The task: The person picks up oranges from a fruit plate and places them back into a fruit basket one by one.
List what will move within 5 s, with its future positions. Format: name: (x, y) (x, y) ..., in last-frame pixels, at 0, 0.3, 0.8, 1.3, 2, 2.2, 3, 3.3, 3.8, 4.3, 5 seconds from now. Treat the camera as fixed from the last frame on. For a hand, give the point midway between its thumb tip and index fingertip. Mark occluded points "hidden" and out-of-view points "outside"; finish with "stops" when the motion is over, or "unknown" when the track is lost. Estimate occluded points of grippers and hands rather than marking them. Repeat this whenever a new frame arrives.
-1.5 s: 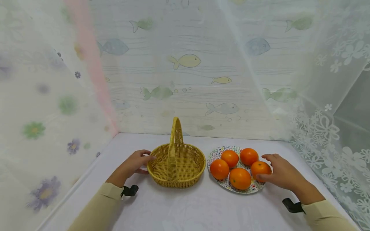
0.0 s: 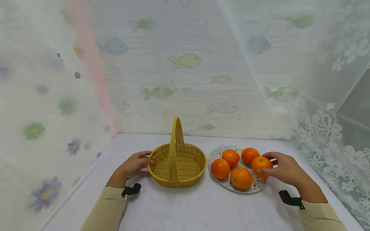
orange: (262, 167) (259, 162) (248, 153) (237, 146) (217, 140) (209, 141) (193, 151) (192, 155) (190, 160) (187, 164) (187, 167)
right hand: (257, 164) (254, 159) (244, 149) (234, 143) (214, 137) (207, 139) (191, 149) (189, 153) (187, 157) (184, 162) (184, 165)

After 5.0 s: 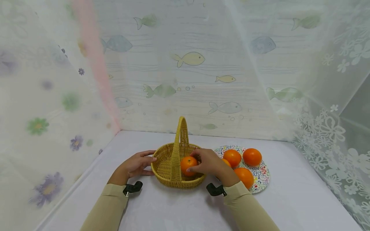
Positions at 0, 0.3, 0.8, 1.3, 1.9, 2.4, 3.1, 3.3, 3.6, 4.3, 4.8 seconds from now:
right hand: (187, 164) (187, 164) (187, 164) (190, 161) (200, 153) (212, 147) (238, 142) (242, 143) (245, 146) (249, 153) (253, 152)

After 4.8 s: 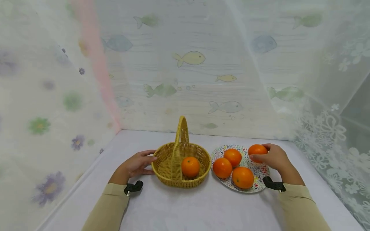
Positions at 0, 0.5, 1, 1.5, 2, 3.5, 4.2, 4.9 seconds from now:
orange: (258, 153) (259, 151) (256, 150) (248, 149) (237, 146) (204, 148) (198, 152) (195, 158)
right hand: (254, 151) (250, 148) (250, 148) (242, 148) (230, 144) (200, 148) (194, 151) (192, 158)

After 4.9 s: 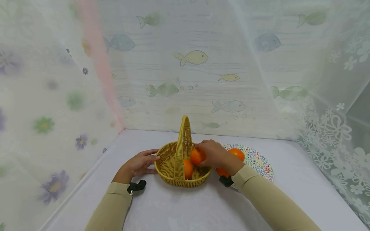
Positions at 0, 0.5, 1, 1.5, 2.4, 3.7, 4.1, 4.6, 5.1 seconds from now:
right hand: (195, 157) (194, 159) (194, 158) (193, 157) (204, 152) (234, 169) (238, 173) (239, 175) (240, 177)

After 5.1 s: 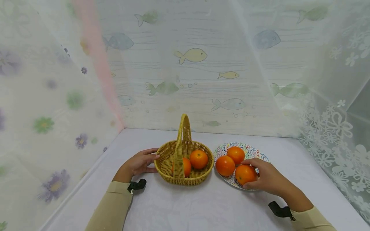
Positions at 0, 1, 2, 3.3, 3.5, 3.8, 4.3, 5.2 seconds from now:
orange: (246, 175) (242, 169) (230, 164) (213, 160) (212, 159) (208, 159) (203, 160) (198, 164)
right hand: (239, 175) (237, 169) (226, 164) (210, 160) (208, 159) (206, 159) (202, 158) (197, 161)

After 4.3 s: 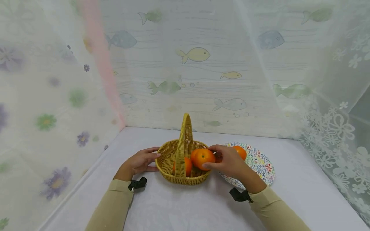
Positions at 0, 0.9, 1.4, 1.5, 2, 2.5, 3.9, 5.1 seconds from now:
orange: (204, 159) (200, 163) (199, 165) stops
right hand: (203, 158) (198, 161) (198, 164) (198, 164) (199, 165) (199, 164) (224, 148) (233, 149)

